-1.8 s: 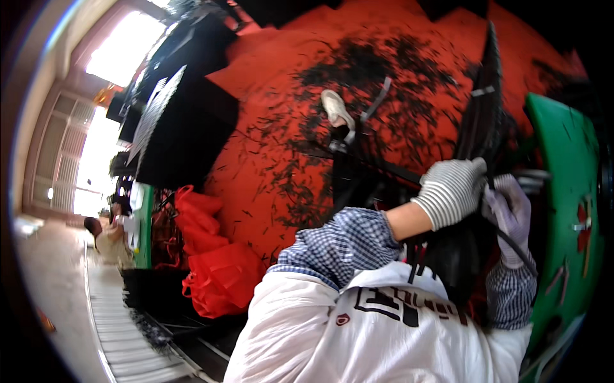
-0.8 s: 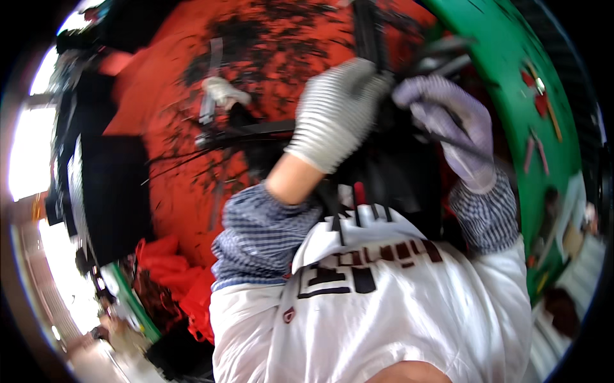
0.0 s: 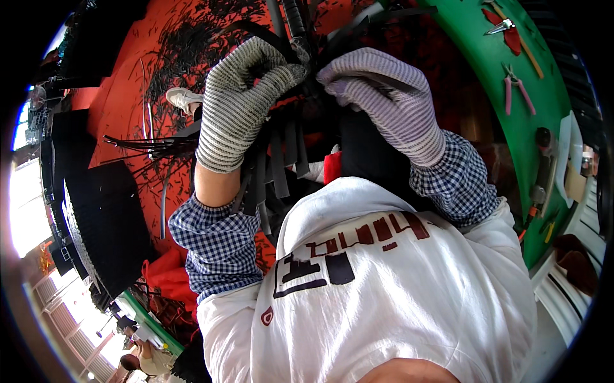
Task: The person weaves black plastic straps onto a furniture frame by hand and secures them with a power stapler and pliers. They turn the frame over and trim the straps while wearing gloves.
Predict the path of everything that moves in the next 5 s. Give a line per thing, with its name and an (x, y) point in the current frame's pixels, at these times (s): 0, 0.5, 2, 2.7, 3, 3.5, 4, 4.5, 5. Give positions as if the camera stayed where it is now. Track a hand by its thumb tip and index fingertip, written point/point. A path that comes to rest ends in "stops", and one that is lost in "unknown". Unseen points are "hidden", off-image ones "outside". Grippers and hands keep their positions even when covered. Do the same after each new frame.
furniture frame woven with black plastic straps: (307, 62) (309, 60) (302, 58) (299, 64) (295, 64) (290, 26) (297, 61) (298, 56) (292, 76)
left hand: (298, 69)/(291, 64) (286, 56)/(285, 49) (271, 54)/(273, 28) (284, 68)/(279, 44) (278, 73)/(267, 43) (265, 90)/(257, 50) (246, 71)/(261, 49) (291, 89)/(282, 65) (262, 87)/(283, 62)
right hand: (336, 89)/(327, 71) (334, 74)/(323, 57) (323, 70)/(313, 55) (312, 84)/(300, 49) (304, 88)/(296, 59) (304, 79)/(304, 56) (305, 75)/(303, 59) stops

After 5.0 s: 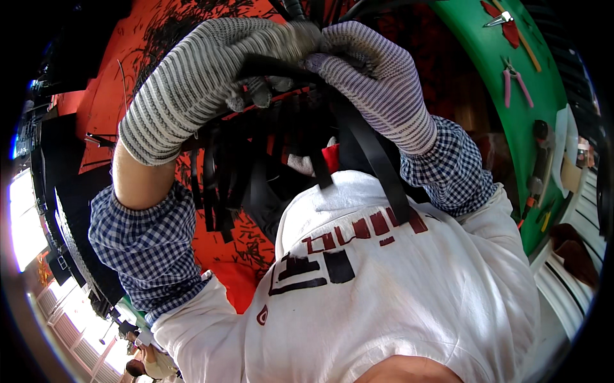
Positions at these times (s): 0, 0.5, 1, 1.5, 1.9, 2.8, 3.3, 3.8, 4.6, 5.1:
furniture frame woven with black plastic straps: (309, 62) (312, 51) (307, 53) (301, 60) (310, 58) (319, 41) (324, 54) (321, 52) (327, 53) (332, 50)
left hand: (286, 69)/(300, 48) (275, 77)/(300, 53) (279, 71)/(299, 51) (295, 75)/(294, 55) (297, 71)/(296, 55) (322, 72)/(308, 57) (317, 56)/(310, 46) (315, 55)/(308, 43) (324, 60)/(313, 42) (316, 63)/(311, 49)
right hand: (315, 63)/(314, 44) (323, 64)/(318, 43) (321, 70)/(315, 47) (324, 101)/(310, 79) (334, 98)/(316, 89) (322, 51)/(327, 37) (333, 90)/(336, 63) (334, 88)/(335, 67) (340, 80)/(342, 63) (334, 80)/(344, 58)

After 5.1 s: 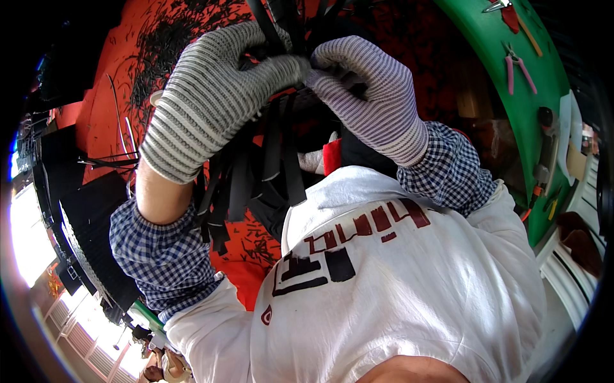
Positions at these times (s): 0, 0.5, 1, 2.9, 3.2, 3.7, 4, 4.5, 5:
furniture frame woven with black plastic straps: (300, 50) (297, 53) (287, 54) (265, 32) (268, 19) (259, 34) (253, 26) (255, 32) (264, 31)
left hand: (284, 67)/(279, 51) (289, 67)/(284, 54) (274, 59)/(267, 48) (235, 70)/(235, 60) (231, 67)/(230, 63) (253, 65)/(253, 54) (259, 58)/(255, 49) (263, 49)/(252, 45) (266, 51)/(258, 38)
right hand: (307, 83)/(314, 57) (304, 81)/(311, 56) (332, 47)/(324, 38) (309, 50)/(304, 37) (277, 79)/(274, 50) (284, 65)/(279, 45) (274, 59)/(270, 37) (279, 60)/(270, 39) (282, 55)/(271, 37)

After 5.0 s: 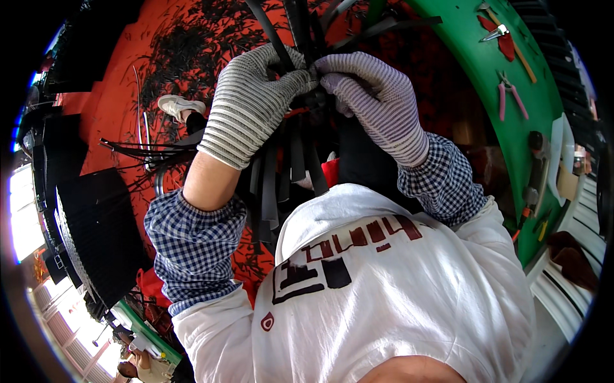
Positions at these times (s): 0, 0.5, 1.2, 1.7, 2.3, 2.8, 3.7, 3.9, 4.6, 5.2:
furniture frame woven with black plastic straps: (313, 59) (306, 65) (307, 68) (306, 77) (305, 76) (306, 74) (303, 76) (301, 76) (306, 79) (298, 82)
left hand: (311, 76)/(304, 63) (304, 77)/(287, 59) (307, 76)/(281, 54) (293, 79)/(285, 60) (284, 77)/(284, 65) (289, 77)/(282, 58) (287, 79)/(261, 69) (289, 82)/(262, 59) (288, 83)/(271, 53) (278, 88)/(267, 81)
right hand: (327, 83)/(319, 66) (313, 77)/(308, 67) (315, 64)/(308, 61) (313, 64)/(309, 63) (312, 67)/(308, 59) (310, 67)/(309, 61) (303, 73)/(307, 66) (304, 71)/(305, 61) (308, 68)/(308, 61) outside

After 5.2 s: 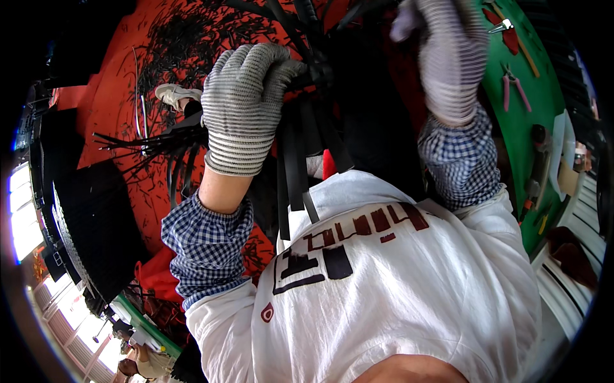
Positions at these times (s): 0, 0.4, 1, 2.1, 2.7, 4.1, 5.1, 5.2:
furniture frame woven with black plastic straps: (315, 59) (305, 63) (318, 44) (329, 51) (320, 62) (314, 45) stops
left hand: (293, 65)/(282, 58) (283, 72)/(274, 62) (283, 84)/(293, 64) (307, 81)/(302, 51) (306, 91)/(301, 72) (318, 88)/(317, 65) stops
right hand: outside (323, 58)/(313, 31) (326, 86)/(310, 60) (339, 92)/(322, 70) (364, 65)/(350, 46) (358, 10)/outside (306, 10)/(318, 15) (312, 9)/(317, 12)

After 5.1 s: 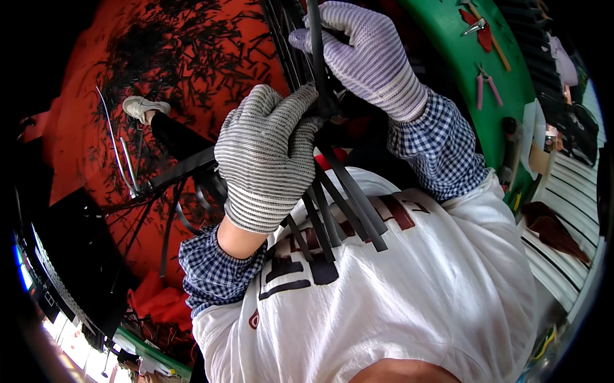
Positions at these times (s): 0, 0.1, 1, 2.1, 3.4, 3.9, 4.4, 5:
furniture frame woven with black plastic straps: (309, 72) (308, 71) (309, 81) (322, 91) (314, 71) stops
right hand: (298, 35)/(309, 39) (304, 34)/(308, 35) (308, 58)/(323, 66) (342, 124)/(345, 109) (334, 32)/(335, 24) (313, 34)/(310, 32) (308, 28)/(308, 26) (313, 51)/(316, 44)

